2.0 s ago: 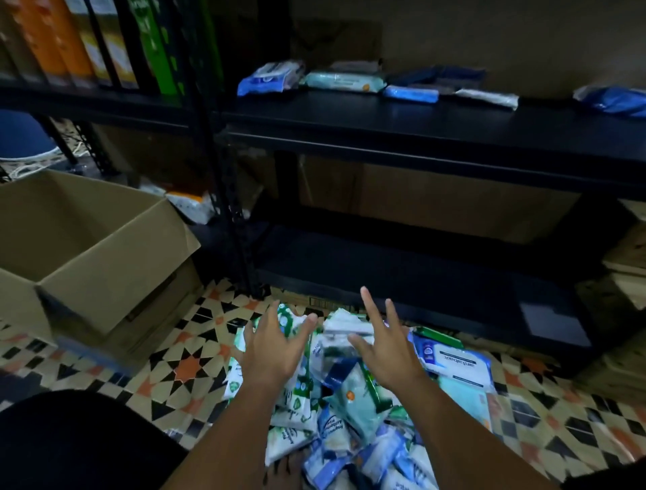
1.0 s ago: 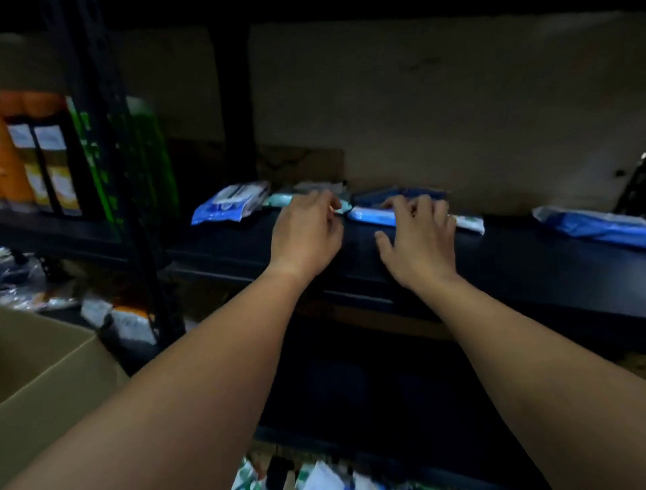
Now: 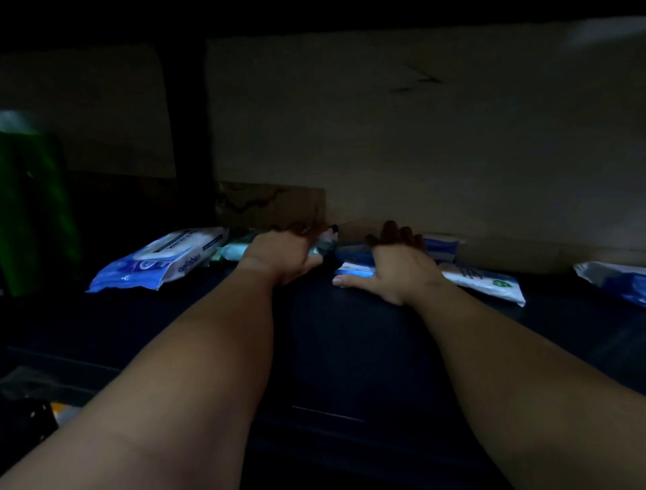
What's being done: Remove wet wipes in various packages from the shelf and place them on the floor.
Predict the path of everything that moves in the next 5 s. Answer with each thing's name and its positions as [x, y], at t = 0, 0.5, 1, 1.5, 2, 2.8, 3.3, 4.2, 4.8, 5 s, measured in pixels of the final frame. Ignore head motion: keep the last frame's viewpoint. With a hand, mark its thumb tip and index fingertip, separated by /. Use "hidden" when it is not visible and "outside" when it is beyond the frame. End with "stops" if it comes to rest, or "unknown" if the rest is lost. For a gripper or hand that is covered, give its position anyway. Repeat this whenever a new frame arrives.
large teal wipes pack bunched with a small green pack: [275, 249] [288, 255] [294, 252] [301, 243] [288, 203] outside outside outside outside outside
bunch of small blue wipes packs: [361, 270] [364, 267] [362, 265] [365, 259] [369, 220] outside outside outside stops
left hand: [322, 256]/[327, 226] [336, 275]/[312, 232] [328, 264]/[303, 239] [317, 251]/[315, 223] [292, 221]/[280, 180] unknown
right hand: [335, 280]/[364, 247] [334, 279]/[355, 244] [332, 279]/[362, 254] [340, 273]/[368, 263] [345, 230]/[373, 197] outside outside outside [448, 346]/[475, 302] [405, 315]/[441, 264]

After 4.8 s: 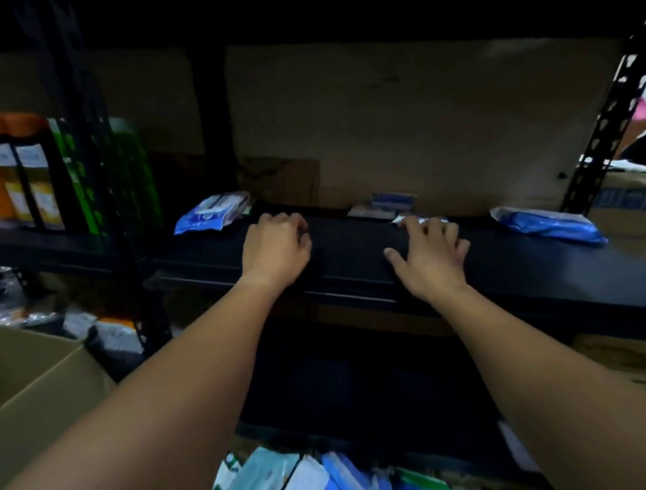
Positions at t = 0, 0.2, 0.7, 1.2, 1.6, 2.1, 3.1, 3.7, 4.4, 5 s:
large blue Antabax wipes pack: [213, 213] [213, 213] [213, 213] [224, 213] [224, 212] [223, 211] [237, 192] [287, 456] outside outside
bunch of small white and blue wipes packs: [419, 219] [419, 219] [419, 219] [421, 222] [389, 197] [367, 205] [378, 206] [422, 437] outside outside
left hand: [307, 232]/[302, 224] [289, 233]/[273, 206] [259, 218]/[242, 196] [255, 219]/[235, 196] [251, 213]/[227, 194] [249, 217]/[228, 195] [233, 214]/[241, 167] [259, 438]/[295, 380] outside outside
right hand: [388, 245]/[405, 225] [370, 237]/[394, 208] [358, 218]/[384, 207] [377, 219]/[399, 215] [371, 193]/[383, 206] [352, 214]/[370, 206] [376, 229]/[391, 180] [413, 439]/[437, 383] outside outside

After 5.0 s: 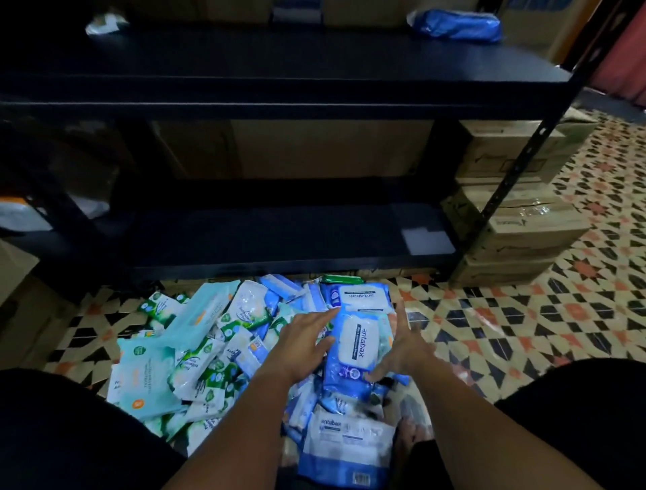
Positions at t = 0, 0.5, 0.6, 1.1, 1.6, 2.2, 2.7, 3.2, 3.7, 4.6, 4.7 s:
bunch of small white and blue wipes packs: [396, 349] [511, 429] stops
small blue and white Dettol wipes pack: [297, 12] [297, 12] [297, 12] [297, 12] [297, 12] outside [140, 0] outside outside [320, 281] [326, 292]
small green and white wipes pack: [106, 23] [106, 23] [106, 23] [106, 23] [106, 23] [106, 23] [115, 1] outside outside [319, 261] [325, 276]
large blue wipes pack with white back: [455, 24] [455, 24] [455, 24] [455, 24] [455, 24] [450, 29] outside [314, 18] outside [393, 271] [399, 287]
left hand: [332, 333]/[337, 305] [346, 206]/[339, 212] [356, 146]/[348, 152] [292, 24]/outside [295, 20]/outside [266, 11]/outside [135, 15]/outside [142, 22]/outside outside [323, 308]/[312, 267] [332, 318]/[318, 278]
right hand: [366, 385]/[402, 294] [376, 231]/[390, 225] [388, 170]/[404, 175] [401, 35]/[438, 3] [403, 28]/outside [425, 18]/[424, 20] outside [299, 5]/[297, 8] outside [392, 296]/[389, 294] [403, 311]/[401, 310]

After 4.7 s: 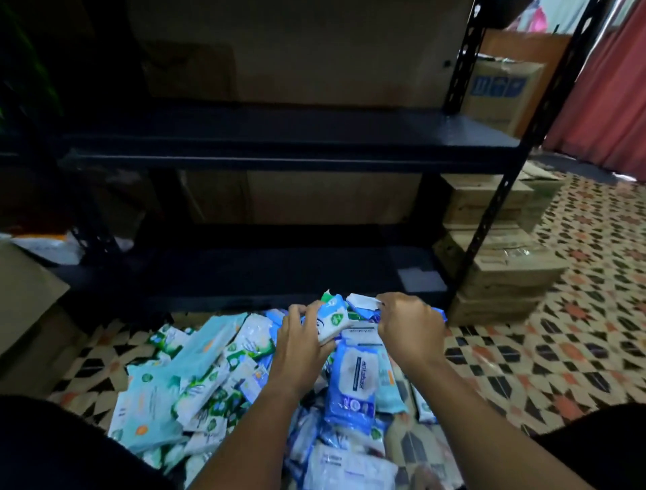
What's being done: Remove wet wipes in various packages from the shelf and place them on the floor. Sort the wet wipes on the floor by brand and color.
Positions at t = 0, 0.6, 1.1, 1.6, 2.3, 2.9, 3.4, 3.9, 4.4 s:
small blue and white Dettol wipes pack: [328, 318] [354, 381] [354, 381] [354, 381] [354, 381] [354, 381] [354, 381] [354, 381] hidden
small green and white wipes pack: [328, 299] [328, 432] stops
large blue wipes pack with white back: [394, 311] [424, 412] [429, 417] [430, 418] [437, 415] stops
large blue Antabax wipes pack: [361, 332] [361, 332] [361, 332] [361, 332] [361, 332] [370, 333] [375, 338] [335, 320] [222, 346]
large teal wipes pack: [390, 384] [390, 384] [390, 384] [390, 384] [390, 384] [383, 374] [390, 365] [366, 330] [249, 335]
slim green wipes pack: hidden [344, 316] [344, 316] [344, 316] [344, 316] [338, 320] [294, 332] [240, 348] [173, 367]
left hand: [334, 339]/[321, 302] [318, 385]/[300, 346] [346, 396]/[341, 387] [347, 403]/[374, 395] [373, 338]/[365, 316] [379, 354]/[364, 317] [367, 340]/[371, 334] [329, 330]/[317, 319] [199, 392]/[196, 367]
right hand: [398, 330]/[394, 326] [394, 390]/[403, 394] [406, 406]/[409, 398] [424, 421]/[444, 393] [384, 357]/[395, 357] [385, 358]/[393, 369] [394, 358]/[406, 357] [368, 337]/[379, 328] [262, 355]/[255, 332]

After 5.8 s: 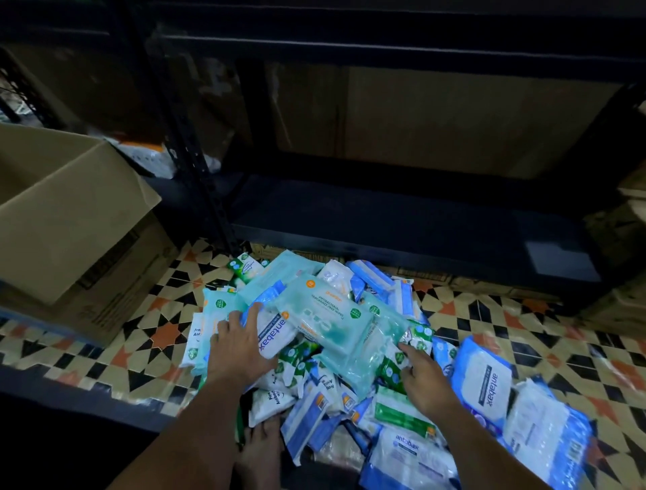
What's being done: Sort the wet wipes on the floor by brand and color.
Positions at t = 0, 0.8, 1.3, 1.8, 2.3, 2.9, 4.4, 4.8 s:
large blue Antabax wipes pack: [482, 386] [497, 384] [488, 391] [489, 389] [527, 361] [544, 336] [531, 331] [535, 331]
large blue Antabax wipes pack: [268, 323] [387, 316] [430, 375] [427, 378] [472, 351] [462, 309] [459, 313] [454, 312]
left hand: [280, 355]/[257, 303] [399, 348]/[389, 291] [434, 342]/[458, 328] [411, 365]/[465, 388] [442, 365]/[501, 326] [469, 336]/[477, 280] [475, 336]/[467, 290] [474, 337]/[470, 290]
right hand: [404, 368]/[396, 342] [450, 388]/[437, 347] [482, 436]/[458, 379] [476, 406]/[462, 359] [518, 377]/[504, 334] [520, 354]/[547, 317] [539, 323]/[587, 335] [505, 353]/[507, 303]

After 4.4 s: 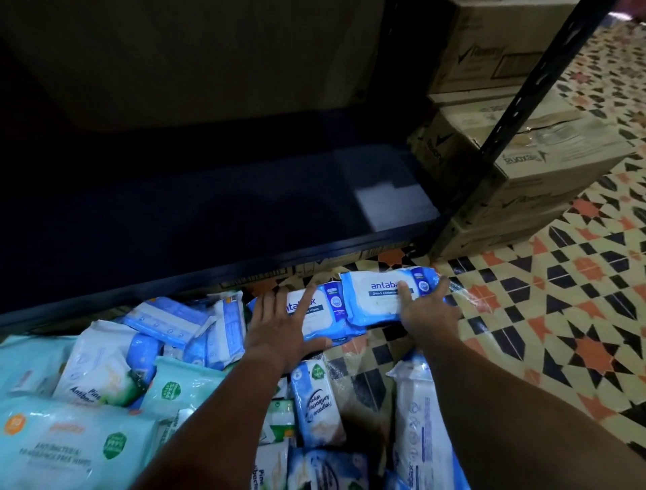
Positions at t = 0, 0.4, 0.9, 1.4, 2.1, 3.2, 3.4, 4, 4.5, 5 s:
large blue wipes pack with white back: [424, 429] [424, 429] [424, 429] [424, 429] [430, 413] [195, 369] [194, 371] [200, 386] [203, 422] [204, 402]
white pine antibacterial wipes pack: [101, 364] [101, 364] [101, 364] [101, 364] [101, 364] [101, 364] [111, 364] [48, 366] hidden hidden
large blue Antabax wipes pack: [143, 356] [143, 356] [143, 356] [143, 356] [143, 356] [143, 356] [143, 356] [94, 369] [56, 439] [81, 422]
left hand: [333, 337]/[310, 278] [333, 337]/[314, 277] [327, 345]/[310, 288] [226, 404]/[235, 360] [217, 460]/[217, 400] [100, 351]/[71, 354] [123, 344]/[90, 334] [93, 364]/[53, 353] outside/[109, 382] [98, 475]/[118, 346]
right hand: [396, 284]/[441, 276] [372, 333]/[359, 272] [353, 338]/[348, 283] [425, 425]/[385, 367] [384, 445]/[429, 379] [166, 408]/[183, 324] [167, 408]/[186, 322] [170, 431]/[198, 331] [176, 483]/[200, 370] [201, 461]/[203, 363]

